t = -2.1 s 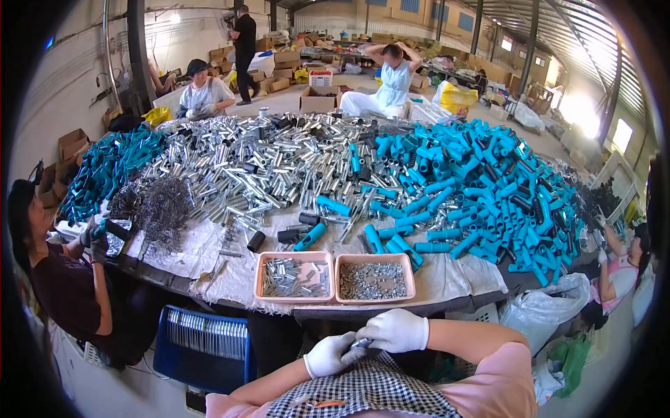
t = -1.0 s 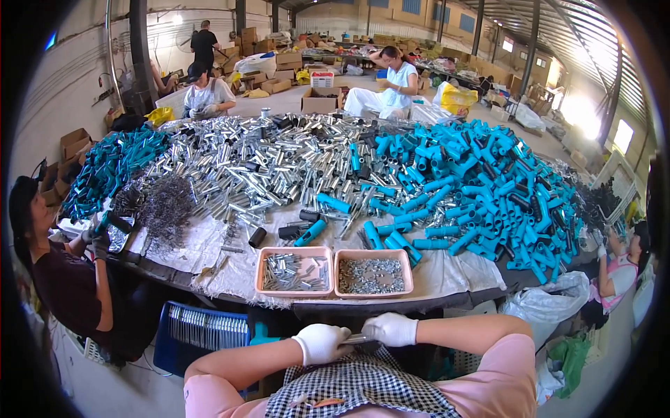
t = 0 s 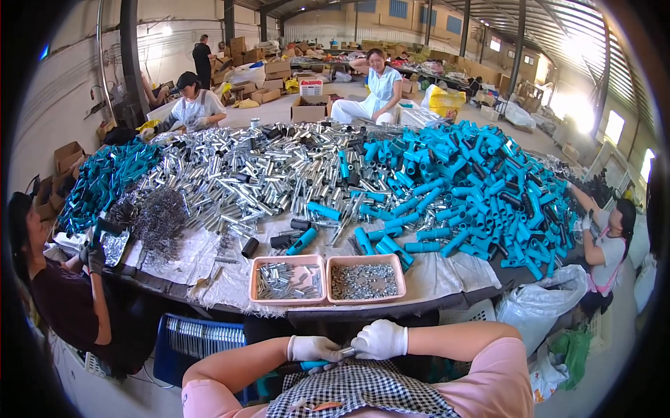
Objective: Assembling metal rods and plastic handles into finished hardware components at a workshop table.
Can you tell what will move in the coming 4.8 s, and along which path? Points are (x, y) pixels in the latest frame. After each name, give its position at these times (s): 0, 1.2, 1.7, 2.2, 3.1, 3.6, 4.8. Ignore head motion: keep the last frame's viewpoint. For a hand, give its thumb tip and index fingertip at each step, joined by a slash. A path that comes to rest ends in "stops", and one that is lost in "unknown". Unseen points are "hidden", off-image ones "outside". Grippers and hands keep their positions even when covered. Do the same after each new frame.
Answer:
teal handle assembly with metal tube: (330, 358) (314, 351) (289, 314) (364, 343) hidden hidden hidden
teal plastic T-shaped grip: hidden hidden (342, 348) (381, 350) hidden hidden hidden
left hand: (344, 357)/(341, 366) (342, 362)/(334, 356) (284, 305)/(289, 309) (372, 339)/(380, 343) (336, 340)/(346, 339) (345, 348)/(348, 350) (341, 353)/(339, 348)
right hand: (358, 359)/(361, 346) (350, 354)/(360, 358) (356, 357)/(343, 318) (378, 346)/(377, 348) (327, 339)/(328, 342) (334, 330)/(330, 338) (317, 351)/(325, 349)

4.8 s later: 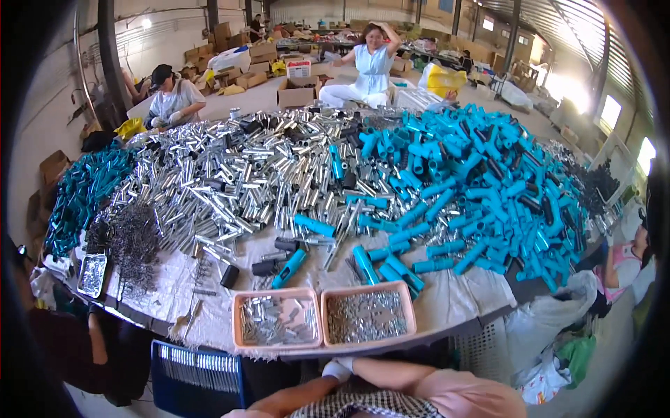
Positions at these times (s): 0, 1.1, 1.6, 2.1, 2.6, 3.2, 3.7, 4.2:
teal handle assembly with metal tube: hidden (361, 365) (431, 401) (446, 393) hidden hidden hidden hidden
teal plastic T-shaped grip: hidden hidden outside (460, 381) hidden hidden hidden hidden
metal tube with black end: hidden hidden hidden hidden hidden hidden (436, 304) (381, 332)
left hand: (351, 368)/(349, 362) (354, 373)/(358, 374) (414, 378)/(425, 369) (363, 322)/(361, 304) (363, 293)/(355, 277) (402, 295)/(395, 287) (309, 214)/(302, 212) (285, 226)/(276, 221)
right hand: (327, 362)/(334, 359) (371, 375)/(358, 366) outside/(423, 416) (441, 383)/(439, 381) (456, 384)/(452, 380) (441, 329)/(454, 306) (426, 307)/(427, 308) (374, 351)/(372, 338)

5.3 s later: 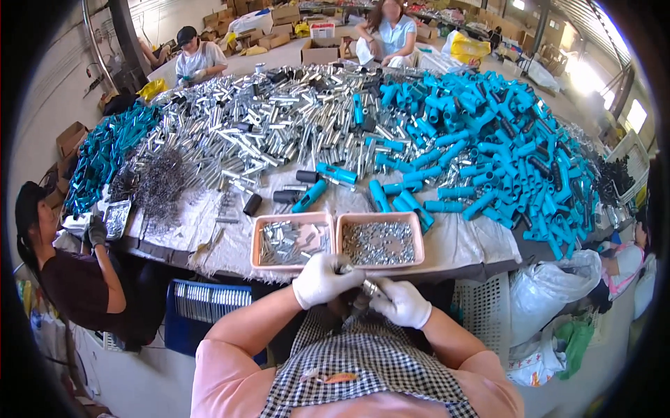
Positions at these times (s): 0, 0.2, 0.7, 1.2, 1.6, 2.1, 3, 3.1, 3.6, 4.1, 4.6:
metal tube with black end: (375, 291) (376, 283) (389, 270) (384, 272) (422, 226) (425, 232) (424, 228) (423, 223) (440, 220) (402, 241) (383, 248)
thin metal rod: (354, 274) (356, 273) (369, 266) (362, 266) hidden hidden hidden hidden hidden hidden hidden
left hand: (360, 276)/(354, 279) (363, 269)/(353, 278) (369, 268)/(352, 275) (363, 265)/(352, 273) (346, 247)/(347, 262) (340, 251)/(343, 263) (343, 242)/(346, 257) (346, 241)/(347, 256) (350, 247)/(349, 257) (301, 210)/(296, 202) (356, 265)/(365, 247)
right hand: (368, 305)/(364, 277) (376, 297)/(370, 273) (384, 281)/(383, 265) (383, 278)/(383, 266) (421, 234)/(425, 229) (421, 240)/(425, 234) (422, 239)/(426, 232) (425, 235)/(428, 227) (445, 233)/(444, 224) (406, 251)/(409, 242) (383, 259)/(378, 239)

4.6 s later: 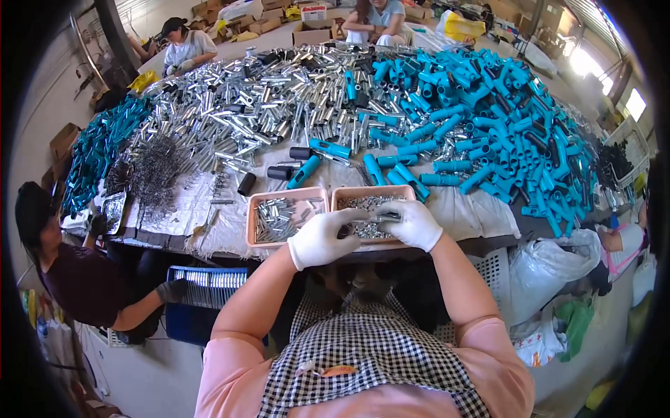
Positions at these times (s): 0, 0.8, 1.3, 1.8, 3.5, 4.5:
metal tube with black end: (379, 217) (403, 178) (368, 251) (354, 301) (362, 267) (357, 277)
flat metal strip: hidden hidden hidden hidden (249, 274) (325, 273)
left hand: (352, 236)/(361, 217) (292, 204)/(297, 199) (339, 254)/(340, 244) (351, 312)/(342, 302) (225, 266)/(224, 268) (309, 262)/(321, 262)
right hand: (380, 230)/(374, 208) (411, 192)/(410, 176) (377, 256)/(378, 246) (353, 319)/(339, 284) (367, 280)/(369, 265) (371, 287)/(373, 273)

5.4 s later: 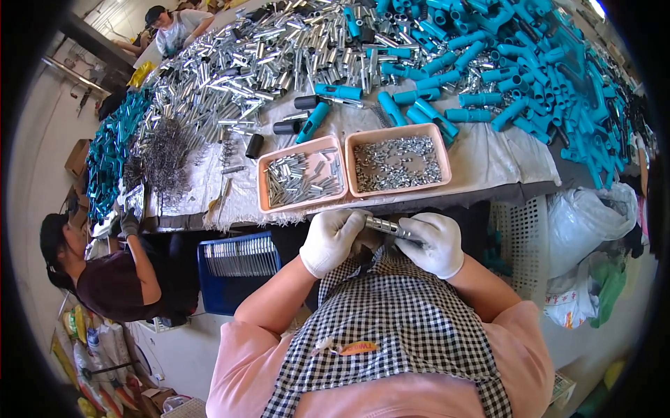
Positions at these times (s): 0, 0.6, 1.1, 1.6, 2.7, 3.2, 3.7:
metal tube with black end: (389, 228) (401, 229) (407, 251) (404, 256) (402, 258) (402, 258) (396, 252)
left hand: (359, 212)/(370, 224) (366, 199)/(377, 208) (371, 222)/(384, 222) (371, 230)/(383, 231) (370, 233)/(375, 236) (368, 230)/(372, 237) (362, 231)/(365, 238)
right hand: (400, 241)/(404, 225) (409, 233)/(391, 222) (413, 249)/(392, 240) (410, 257)/(389, 248) (410, 262)/(392, 251) (414, 265)/(391, 250) (407, 278)/(397, 243)

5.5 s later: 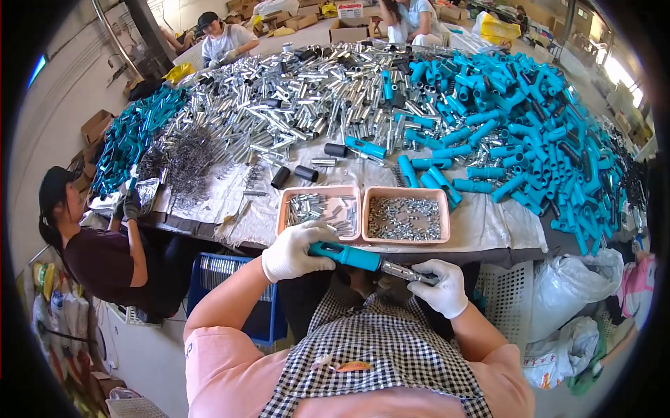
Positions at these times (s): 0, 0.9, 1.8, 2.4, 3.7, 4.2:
slotted teal plastic sleeve: (345, 255) (376, 276) (390, 259) (391, 296) (448, 202) (428, 167)
left hand: (331, 269)/(336, 242) (366, 288)/(371, 270) (357, 238)/(357, 235) (377, 296)/(367, 285) (393, 249)/(391, 238) (381, 242)/(380, 235)
right hand: (410, 287)/(414, 270) (376, 291)/(381, 262) (396, 277)/(405, 258) (384, 309)/(394, 289) (440, 221)/(452, 217) (437, 192)/(441, 184)

